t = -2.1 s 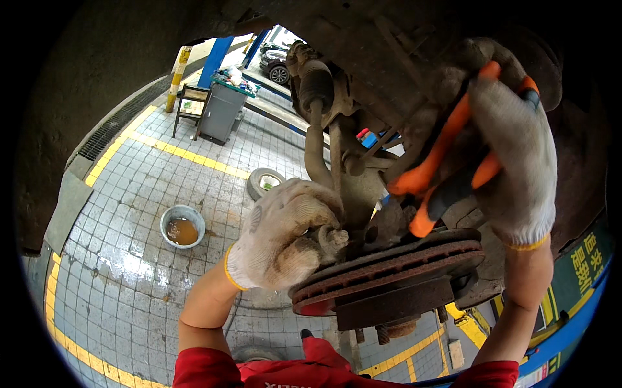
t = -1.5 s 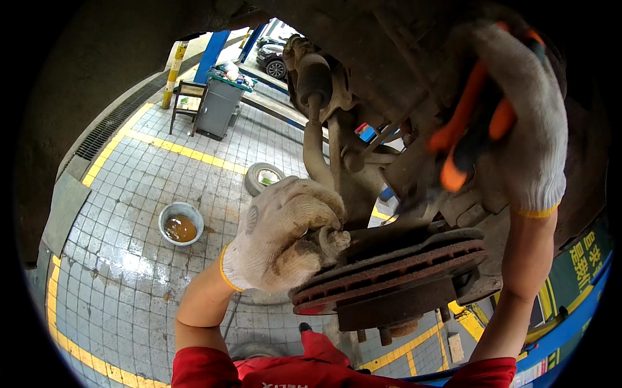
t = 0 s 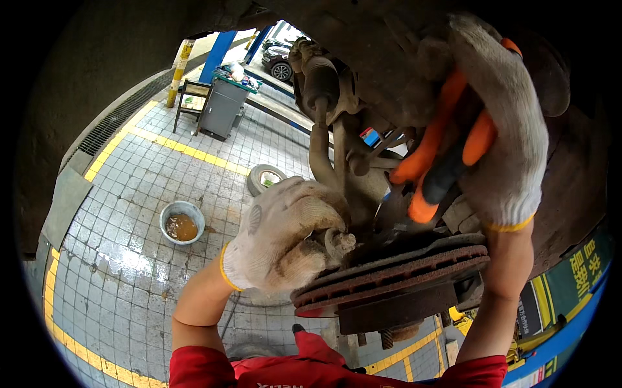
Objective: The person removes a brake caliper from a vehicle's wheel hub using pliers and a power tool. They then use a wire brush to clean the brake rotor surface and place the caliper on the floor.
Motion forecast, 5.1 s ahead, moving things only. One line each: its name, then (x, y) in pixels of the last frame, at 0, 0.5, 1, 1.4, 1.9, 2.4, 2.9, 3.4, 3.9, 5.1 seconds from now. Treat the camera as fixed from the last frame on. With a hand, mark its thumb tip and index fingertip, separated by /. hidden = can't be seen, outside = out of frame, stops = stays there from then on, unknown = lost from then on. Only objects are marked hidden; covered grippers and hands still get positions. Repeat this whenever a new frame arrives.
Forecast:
orange and black pliers: (435, 165) (447, 141) (451, 133) (438, 161) (441, 170) (444, 176) (439, 144) (449, 155) (460, 169) (445, 170)
left hand: (333, 257)/(331, 223) (331, 259)/(332, 224) (330, 259)/(329, 220) (337, 254)/(333, 224) (329, 254)/(332, 224) (322, 228)/(331, 216) (314, 232)/(328, 212) (316, 243)/(335, 216) (319, 230)/(331, 213) (310, 224)/(330, 204)
right hand: (466, 105)/(455, 48) (471, 79)/(467, 24) (498, 71)/(496, 27) (470, 107)/(475, 55) (467, 101)/(482, 49) (491, 112)/(498, 54) (519, 11)/outside (515, 20)/(508, 1) (538, 30)/outside (516, 30)/outside

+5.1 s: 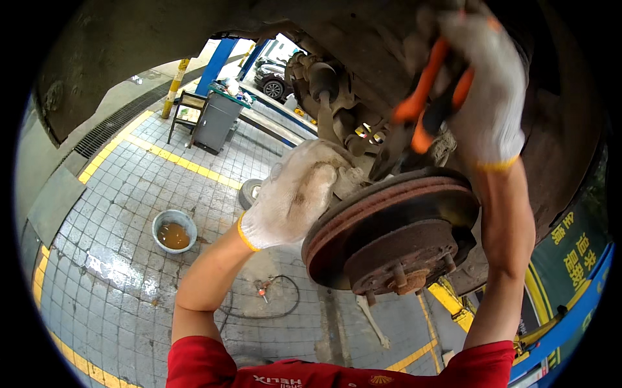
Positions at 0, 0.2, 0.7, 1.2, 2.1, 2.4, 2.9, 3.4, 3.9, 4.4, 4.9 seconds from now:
orange and black pliers: (426, 109) (433, 103) (425, 117) (430, 122) (464, 78) (407, 70) (436, 107) (429, 124) (430, 123) (434, 131) (417, 103)
left hand: (328, 170)/(341, 165) (330, 169)/(345, 168) (329, 168)/(339, 166) (329, 168)/(341, 166) (329, 163)/(343, 166) (327, 164)/(341, 160) (328, 162)/(348, 170) (331, 171)/(347, 170) (340, 176)/(349, 170) (339, 177)/(348, 169) (333, 170)/(343, 166)
right hand: (452, 18)/(439, 3) (451, 46)/(439, 17) (447, 17)/(448, 5) (465, 37)/(447, 11) (527, 23)/(517, 5) (486, 19)/outside (472, 70)/(461, 50) (482, 56)/(447, 43) (477, 48)/(449, 44) (483, 59)/(463, 46) outside

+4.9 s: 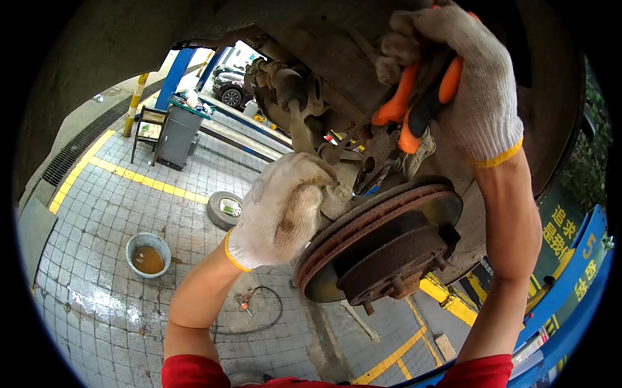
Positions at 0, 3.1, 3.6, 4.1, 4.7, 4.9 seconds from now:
orange and black pliers: (406, 114) hidden hidden hidden (476, 147) (516, 162)
left hand: (316, 187)/(324, 181) (392, 101)/(360, 103) (390, 94)/(361, 84) (461, 86)/(430, 94) (384, 149)/(346, 117) (380, 183)/(363, 164)

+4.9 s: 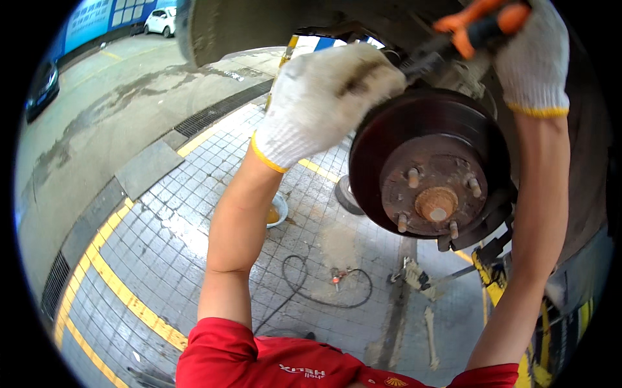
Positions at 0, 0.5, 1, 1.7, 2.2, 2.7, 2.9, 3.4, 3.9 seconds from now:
orange and black pliers: (462, 33) (444, 70) (536, 257) (400, 369) outside outside stops
left hand: (383, 77)/(377, 71) (355, 123)/(350, 109) (379, 88)/(372, 85) (348, 138)/(350, 128) (339, 182)/(342, 171) (316, 148)/(322, 137) (329, 177)/(334, 163) (312, 285)/(315, 281) (332, 276)/(337, 278)

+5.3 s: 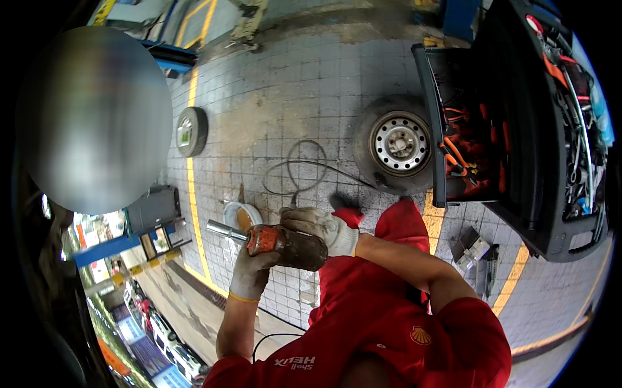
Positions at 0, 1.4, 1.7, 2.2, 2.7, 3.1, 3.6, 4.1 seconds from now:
left hand: (274, 255)/(268, 227) outside unknown

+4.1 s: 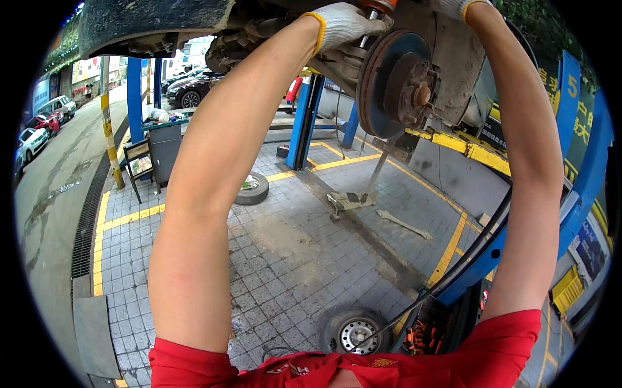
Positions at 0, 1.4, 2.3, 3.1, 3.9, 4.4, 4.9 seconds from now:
orange and gray pneumatic impact wrench: (381, 6) (539, 153) outside outside outside outside outside
left hand: (395, 26)/(375, 38) (377, 45)/(362, 45) (399, 15)/(398, 20) (393, 19)/(380, 28) (389, 23)/(369, 23) (391, 21)/(369, 19) (400, 5)/(384, 1)
right hand: outside (512, 161)/(515, 172) outside outside (416, 2)/outside outside outside

